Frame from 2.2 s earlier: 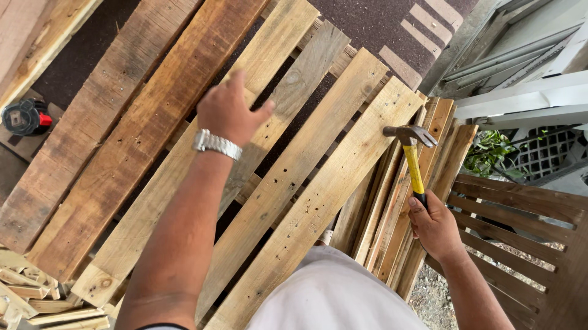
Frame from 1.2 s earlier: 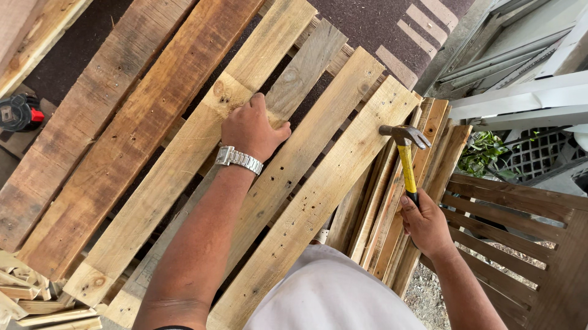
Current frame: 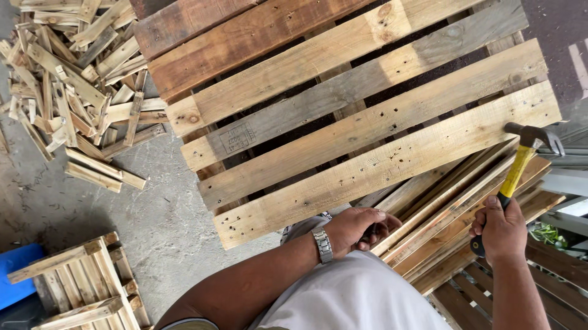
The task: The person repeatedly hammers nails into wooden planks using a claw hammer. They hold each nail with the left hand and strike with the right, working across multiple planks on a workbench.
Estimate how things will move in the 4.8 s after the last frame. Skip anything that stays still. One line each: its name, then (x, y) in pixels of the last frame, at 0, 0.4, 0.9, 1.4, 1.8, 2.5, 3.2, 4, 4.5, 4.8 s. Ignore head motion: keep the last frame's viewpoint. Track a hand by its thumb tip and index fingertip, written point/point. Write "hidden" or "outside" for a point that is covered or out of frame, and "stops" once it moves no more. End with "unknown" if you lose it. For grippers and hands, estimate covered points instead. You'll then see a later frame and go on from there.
claw hammer with yellow and black handle: (517, 170) (541, 151) outside (584, 1) (573, 14) outside outside outside (538, 72) outside
handful of small nails: (372, 231) (383, 198) (455, 40) (492, 21) (490, 21) hidden hidden (472, 16) hidden hidden
left hand: (382, 216)/(396, 227) (392, 186)/(402, 196) (455, 36)/(465, 29) (502, 19)/(508, 21) (504, 18)/(507, 17) (511, 29)/(513, 25) (504, 34)/(505, 32) (478, 18)/(489, 16) (478, 8)/(486, 9) (473, 11)/(481, 13)
right hand: (492, 196)/(487, 204) (520, 190)/(527, 185) outside outside outside (582, 85)/(581, 94) (585, 105)/outside outside (542, 127)/(550, 129) outside/(582, 112)

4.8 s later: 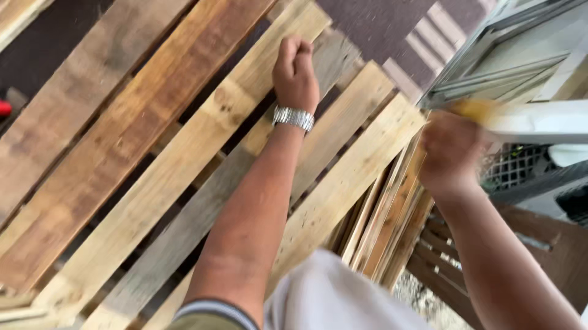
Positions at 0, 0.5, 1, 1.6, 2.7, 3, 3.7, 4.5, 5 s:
claw hammer with yellow and black handle: (478, 112) (393, 72) (391, 142) (392, 147) (392, 152) (398, 111) (382, 45) (358, 47) (366, 39)
handful of small nails: hidden hidden (257, 149) (293, 206) (314, 0) outside hidden hidden hidden
left hand: (301, 52)/(309, 51) (299, 50)/(308, 54) (254, 144)/(249, 128) (294, 187)/(303, 177) (318, 8)/(323, 5) (315, 0)/outside (324, 13)/(325, 16) (318, 20)/(318, 23) outside
right hand: (434, 114)/(427, 125) (405, 121)/(415, 122) (390, 179)/(395, 183) (380, 183)/(383, 184) (384, 188)/(385, 189) (389, 155)/(384, 152) (379, 98)/(377, 92) (381, 89)/(385, 90) (391, 86)/(393, 95)

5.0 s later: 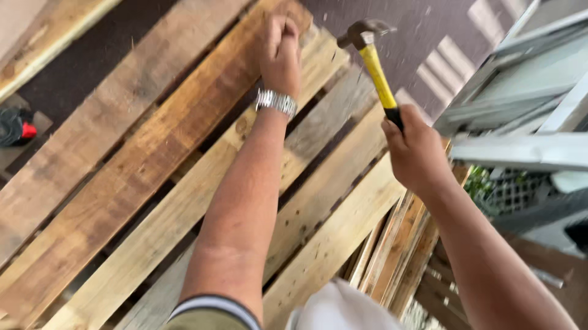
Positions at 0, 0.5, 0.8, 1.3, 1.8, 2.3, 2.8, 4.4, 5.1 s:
claw hammer with yellow and black handle: (378, 77) (539, 34) (402, 45) (469, 73) (387, 162) (381, 165) (382, 163) (381, 156) (379, 158)
reddish-brown plank: (158, 151) (158, 151) (158, 151) (158, 151) (141, 161) (146, 154) (149, 156) (151, 150) (151, 150)
handful of small nails: hidden hidden hidden hidden hidden hidden hidden (292, 168) (275, 134)
left hand: (288, 37)/(295, 38) (289, 39)/(297, 40) (283, 30)/(292, 29) (289, 38)/(299, 38) (253, 78)/(204, 33) (256, 93)/(209, 44) (259, 93)/(211, 44) (287, 169)/(289, 156) (284, 152)/(294, 151)
right hand: (401, 121)/(402, 129) (470, 106)/(458, 93) (420, 112)/(419, 107) (407, 109)/(413, 104) (389, 203)/(394, 206) (382, 203)/(388, 206) (382, 202)/(387, 202) (385, 195)/(390, 194) unknown

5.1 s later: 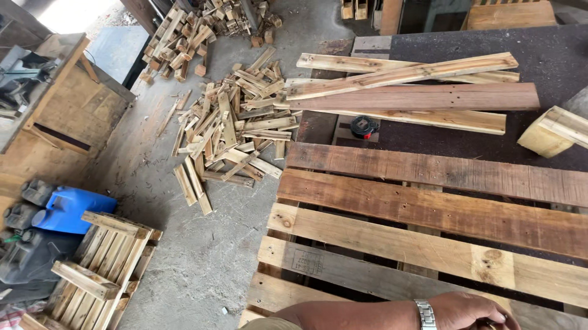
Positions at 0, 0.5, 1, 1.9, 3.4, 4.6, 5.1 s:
handful of small nails: (522, 300) (532, 276) hidden hidden hidden hidden hidden
left hand: (496, 313)/(508, 325) (542, 257)/(553, 266) outside outside outside outside outside

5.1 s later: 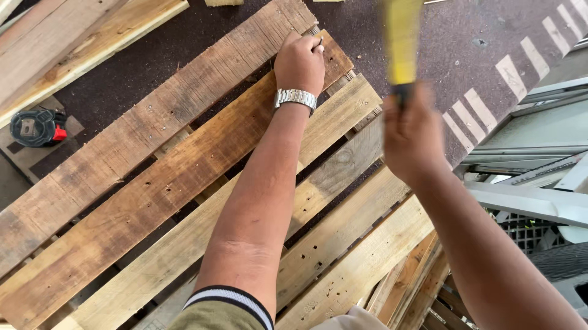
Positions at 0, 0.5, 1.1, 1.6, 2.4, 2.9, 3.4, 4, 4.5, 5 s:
claw hammer with yellow and black handle: (402, 41) (369, 59) (531, 69) (338, 65) (361, 50) (390, 96) (437, 170) (392, 129) (415, 108) (569, 133)
handful of small nails: hidden (265, 39) (254, 63) (282, 207) hidden hidden hidden hidden hidden hidden
left hand: (318, 44)/(317, 45) (273, 53)/(260, 31) (253, 55)/(239, 35) (285, 218)/(278, 195) (287, 321)/(286, 314) (287, 264)/(287, 255) (361, 89)/(362, 84) (348, 91)/(348, 91) (325, 130)/(313, 92) (328, 136)/(316, 94)
right hand: (392, 109)/(397, 113) (389, 105)/(399, 108) (412, 89)/(414, 94) (377, 116)/(383, 111) (387, 101)/(386, 100) (397, 152)/(399, 160) (431, 218)/(428, 226) (399, 176)/(403, 182) (426, 168)/(423, 161) (506, 160)/(489, 154)

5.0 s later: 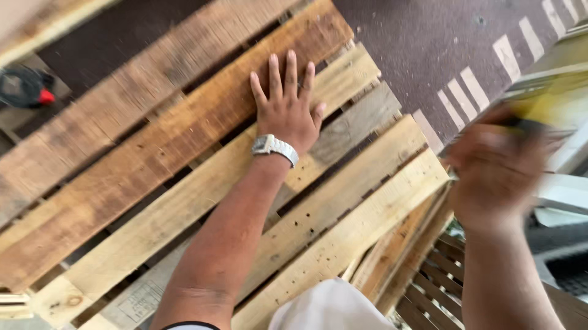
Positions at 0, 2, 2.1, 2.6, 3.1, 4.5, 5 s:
claw hammer with yellow and black handle: (547, 101) (414, 155) (414, 156) (414, 156) (413, 154) (407, 142) (436, 178)
right hand: (488, 129)/(474, 122) (394, 187)/(390, 184) (394, 188)/(390, 185) (393, 188)/(390, 185) (394, 187)/(389, 183) (391, 175)/(385, 175) (382, 229)/(397, 214)

